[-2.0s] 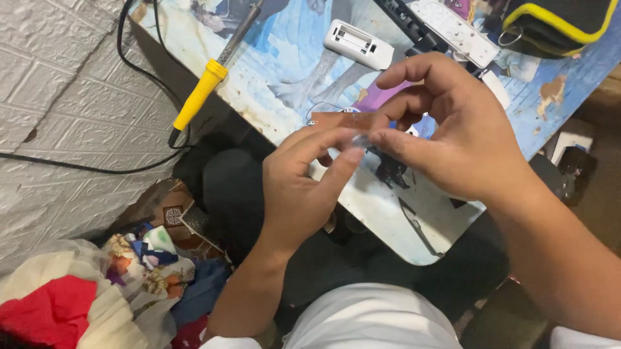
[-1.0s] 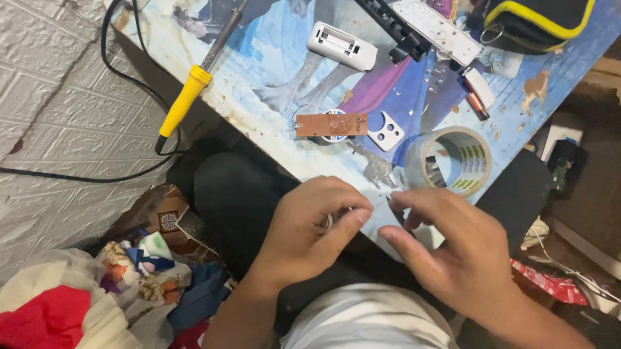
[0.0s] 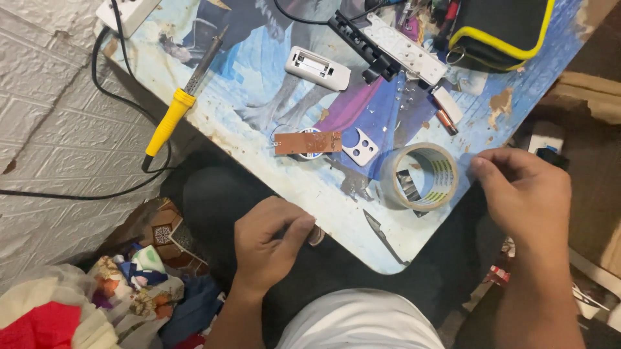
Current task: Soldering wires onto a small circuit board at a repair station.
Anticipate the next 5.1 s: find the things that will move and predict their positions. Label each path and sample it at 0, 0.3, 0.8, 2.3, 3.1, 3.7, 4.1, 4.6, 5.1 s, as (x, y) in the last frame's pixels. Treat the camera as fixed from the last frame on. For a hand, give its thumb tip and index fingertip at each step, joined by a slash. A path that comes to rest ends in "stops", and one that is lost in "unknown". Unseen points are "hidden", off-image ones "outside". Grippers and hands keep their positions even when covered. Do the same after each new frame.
black tool case with yellow trim: (503, 27) (503, 27) (503, 27) outside (516, 4) (513, 19) stops
small piece of clear tape: (470, 165) (467, 153) (468, 139) hidden hidden hidden hidden hidden hidden
left hand: (311, 215)/(315, 234) (276, 215)/(279, 225) (260, 197)/(260, 202) (263, 196)/(260, 201) stops
right hand: (481, 161)/(478, 160) (474, 155)/(475, 152) (473, 137)/(486, 135) (541, 46)/(552, 17) (507, 49)/(532, 29) stops

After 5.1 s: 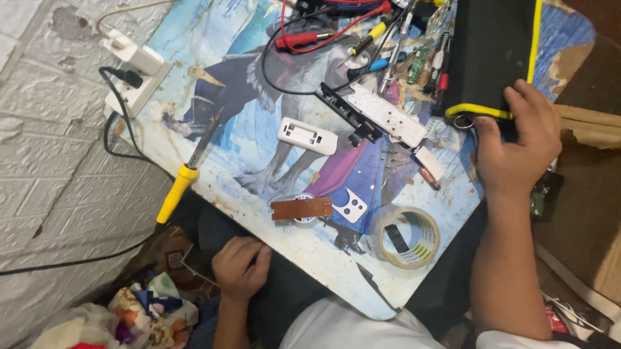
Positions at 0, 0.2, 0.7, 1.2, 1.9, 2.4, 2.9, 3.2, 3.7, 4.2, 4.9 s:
roll of clear tape: (405, 236) (405, 236) (405, 236) (401, 230) (404, 228) (402, 224) (408, 225) (404, 227) (404, 215) (398, 219) (398, 219)
thin black cutting blade: (376, 286) (376, 286) (376, 286) (376, 286) (376, 286) (376, 286) (376, 286) (376, 286) (376, 286) (376, 286) (394, 269)
left hand: (266, 245)/(265, 248) (256, 249)/(258, 244) (314, 248)/(312, 233) (378, 265)/(371, 243) (374, 258)/(378, 254) (369, 262)/(374, 255) (381, 266)/(379, 242) (374, 249)/(368, 239) (373, 256)/(372, 256) (368, 251)/(364, 251) (371, 247)/(361, 248)
right hand: (479, 112)/(506, 91) (482, 115)/(509, 95) (487, 214)/(491, 193) (389, 269)/(393, 253) (388, 265)/(389, 251) (387, 263)/(391, 243) (391, 262)/(395, 237) (392, 262)/(386, 243) (399, 246)/(401, 219) (386, 291)/(395, 282) (393, 274)/(395, 266)

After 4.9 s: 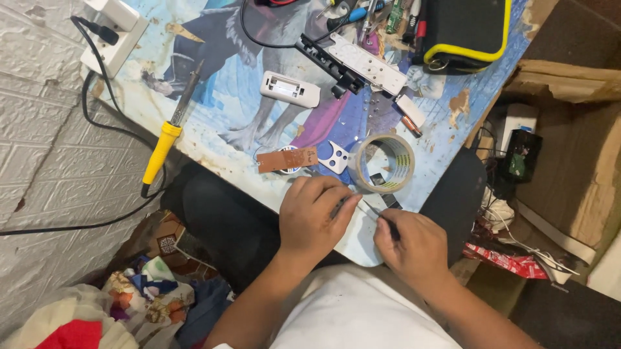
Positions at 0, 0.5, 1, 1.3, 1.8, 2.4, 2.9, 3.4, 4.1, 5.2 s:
roll of clear tape: (381, 163) (381, 163) (381, 163) (381, 163) (381, 163) (385, 164) (393, 159) stops
thin black cutting blade: (382, 217) (375, 211) (371, 208) (371, 206) (380, 211) (377, 213) (374, 214) (374, 214) (374, 214) (341, 228)
small piece of clear tape: hidden hidden hidden hidden (360, 194) (357, 196) (343, 196) (345, 216) (342, 214) (314, 214)
left hand: (358, 192)/(349, 195) (356, 198)/(351, 198) (356, 199)/(353, 197) (359, 199)/(353, 199) (358, 198)/(353, 199) (358, 199)/(353, 197) (340, 200)/(335, 201) (343, 216)/(339, 212) (334, 216)/(333, 213) (310, 218)/(299, 191)
right hand: (381, 222)/(384, 216) (370, 209)/(371, 201) (368, 208)/(368, 205) (366, 208)/(369, 209) (369, 210)/(374, 211) (371, 203)/(382, 185) (375, 185)/(375, 174) (354, 232)/(367, 188) (354, 216)/(365, 184) (356, 226)/(343, 224)

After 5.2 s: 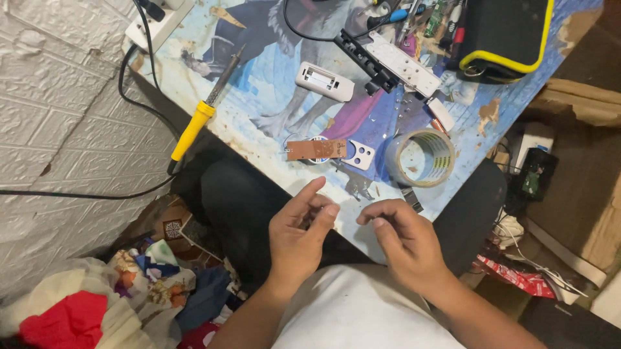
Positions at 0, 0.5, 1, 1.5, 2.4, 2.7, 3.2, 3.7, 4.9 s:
thin black cutting blade: (367, 219) (358, 224) (355, 218) (356, 215) (360, 211) (362, 211) (365, 211) (369, 210) (389, 213)
small piece of clear tape: (337, 205) (348, 209) (351, 215) (354, 215) (346, 209) (358, 216) (363, 220) (351, 208) (358, 202)
left hand: (333, 208)/(323, 182) (343, 212)/(322, 177) (344, 211)/(344, 208) (347, 210)/(350, 214) (343, 209)/(328, 177) (354, 217)/(344, 181) (359, 223)/(351, 184) (351, 210)/(354, 189) (350, 203)/(352, 203)
right hand: (379, 219)/(365, 217) (362, 233)/(358, 199) (356, 225)/(347, 206) (358, 217)/(349, 207) (373, 212)/(364, 202) (366, 219)/(362, 192) (373, 221)/(377, 186) (388, 218)/(380, 200) (376, 213)/(372, 207)

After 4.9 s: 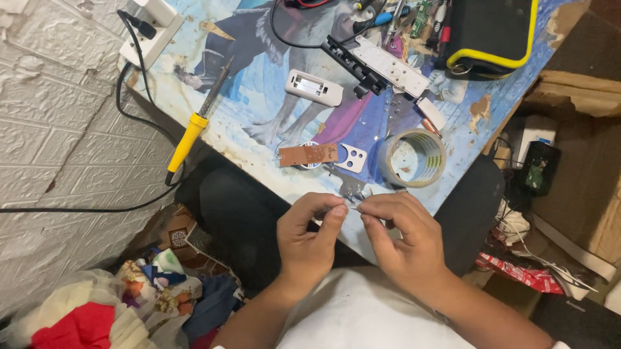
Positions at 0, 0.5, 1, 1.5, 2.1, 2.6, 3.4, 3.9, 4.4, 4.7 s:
thin black cutting blade: (374, 216) (357, 205) (362, 198) (363, 212) stops
small piece of clear tape: (348, 206) (351, 204) (338, 202) (350, 215) (381, 198) (374, 210) (362, 204) (328, 197) (318, 181) (317, 155)
left hand: (340, 207)/(343, 206) (343, 207)/(347, 206) (331, 204)/(332, 196) (343, 214)/(337, 185) (337, 217)/(339, 198) (323, 235)/(317, 235) (281, 219)/(287, 224) (320, 198)/(321, 191) (309, 187)/(312, 192) (300, 177)/(300, 167)
right hand: (367, 216)/(362, 210) (365, 212)/(362, 207) (368, 212)/(367, 195) (360, 223)/(366, 188) (387, 196)/(396, 169) (383, 210)/(385, 186) (366, 206)/(368, 175) (338, 197)/(333, 158) (328, 177)/(321, 145) (326, 156)/(326, 115)

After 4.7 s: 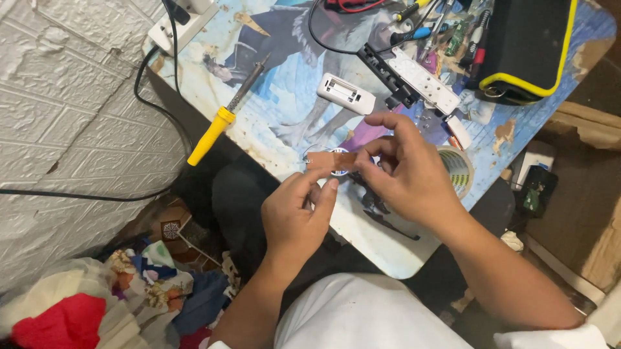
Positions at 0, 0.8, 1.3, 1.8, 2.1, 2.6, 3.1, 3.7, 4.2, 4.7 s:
left hand: (332, 183)/(331, 173) (339, 176)/(336, 166) (340, 178)/(338, 163) (343, 180)/(338, 164) (343, 179)/(339, 163) (342, 180)/(337, 162) (347, 178)/(340, 163) (341, 180)/(344, 166) (343, 183)/(347, 171) (343, 182)/(349, 170)
right hand: (363, 164)/(367, 124) (352, 161)/(358, 122) (352, 161)/(358, 124) (361, 160)/(355, 153) (358, 182)/(348, 164) (357, 175)/(348, 167) (363, 179)/(356, 148) stops

